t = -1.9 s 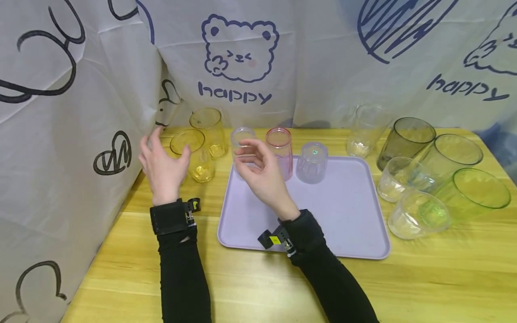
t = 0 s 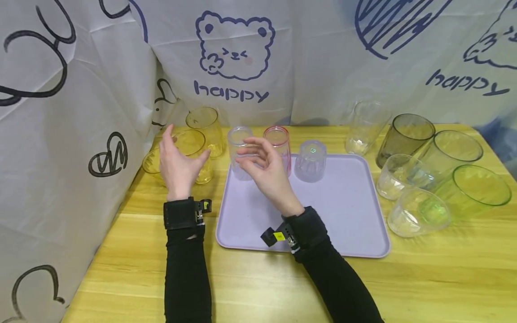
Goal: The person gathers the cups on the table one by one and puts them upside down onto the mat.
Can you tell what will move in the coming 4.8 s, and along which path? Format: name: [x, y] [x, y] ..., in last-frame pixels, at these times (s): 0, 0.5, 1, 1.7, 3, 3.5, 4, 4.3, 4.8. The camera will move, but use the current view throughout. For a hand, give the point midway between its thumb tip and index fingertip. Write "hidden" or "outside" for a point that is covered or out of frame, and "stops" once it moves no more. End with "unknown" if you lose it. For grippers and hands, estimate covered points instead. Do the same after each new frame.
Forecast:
tall amber cup: [194, 154] [194, 151] [194, 137] [219, 137] [282, 146] [286, 148] [296, 157] [296, 160] [299, 163]
left hand: [193, 139] [190, 134] [188, 121] [211, 121] [263, 127] [263, 132] [283, 150] [291, 159] [291, 164]
right hand: [242, 152] [246, 150] [254, 146] [270, 150] [279, 160] [287, 159] [299, 163] [301, 166] [302, 167]

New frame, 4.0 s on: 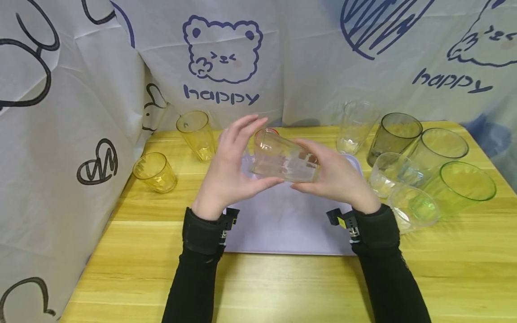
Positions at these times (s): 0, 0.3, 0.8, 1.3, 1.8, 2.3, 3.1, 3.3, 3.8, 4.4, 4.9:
tall amber cup: [283, 159] [284, 162] [287, 165] [288, 164] [290, 160] [292, 150] [310, 146] [310, 147] [315, 147] [331, 143] [341, 143]
left hand: [272, 152] [281, 160] [282, 166] [280, 166] [279, 160] [278, 154] [295, 156] [295, 156] [292, 152] [263, 140] [262, 151]
right hand: [289, 164] [291, 167] [293, 168] [292, 168] [294, 158] [309, 136] [314, 129] [314, 129] [316, 127] [327, 126] [330, 128]

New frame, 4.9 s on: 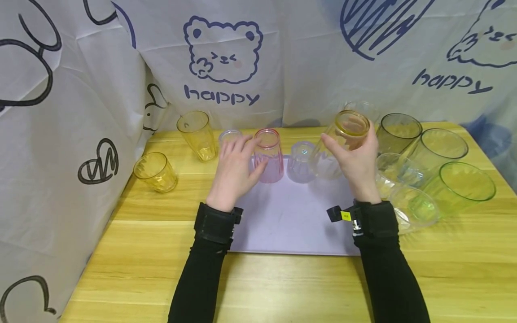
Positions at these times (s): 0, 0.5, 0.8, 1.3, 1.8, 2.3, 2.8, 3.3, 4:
tall amber cup: [341, 144] [349, 142] [350, 145] [343, 151] [337, 154] stops
right hand: [330, 128] [338, 126] [339, 128] [335, 136] [330, 142] [330, 143] [332, 147] stops

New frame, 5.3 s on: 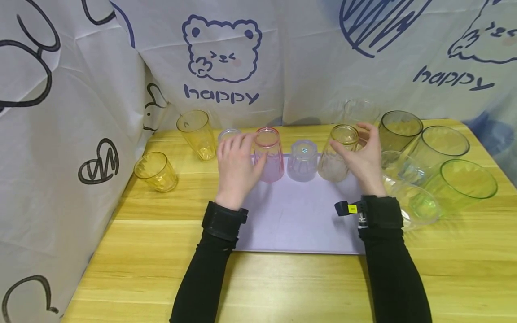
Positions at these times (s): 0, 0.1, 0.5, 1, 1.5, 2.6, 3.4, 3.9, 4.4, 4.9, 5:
short yellow cup: [156, 171] [156, 171] [156, 171] [156, 171] [156, 171] [156, 171] [156, 169] [160, 169] [164, 168] [181, 165] [181, 165]
left hand: [260, 144] [258, 143] [243, 137] [226, 135] [207, 136] [185, 149] [175, 155] [173, 156] [168, 155] [181, 153] [181, 154]
right hand: [339, 134] [341, 131] [352, 121] [339, 122] [304, 134] [274, 151] [274, 151] [275, 151] [275, 151] [270, 155] [267, 157]

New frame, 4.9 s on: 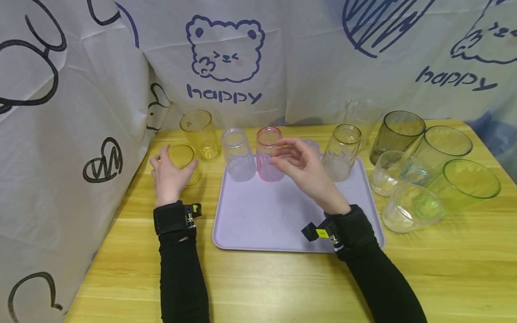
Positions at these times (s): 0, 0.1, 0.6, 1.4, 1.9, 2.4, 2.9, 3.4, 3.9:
short yellow cup: [184, 164] [184, 164] [185, 163] [186, 156] [178, 134] [191, 124] [224, 127] [250, 133] [259, 137]
left hand: [184, 152] [184, 153] [188, 153] [188, 146] [181, 125] [199, 117] [230, 124] [245, 131] [255, 136]
right hand: [272, 154] [270, 156] [269, 157] [270, 156] [273, 155] [274, 153] [279, 145] [285, 140] [290, 136]

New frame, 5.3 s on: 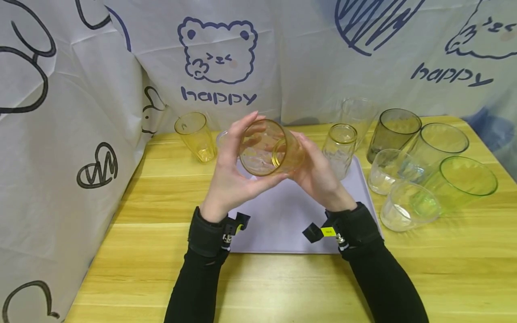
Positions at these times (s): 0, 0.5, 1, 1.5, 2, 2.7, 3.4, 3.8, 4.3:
short yellow cup: [272, 148] [275, 148] [276, 150] [278, 151] [278, 153] stops
left hand: [269, 148] [270, 147] [270, 150] [272, 151] [273, 153] [273, 154] stops

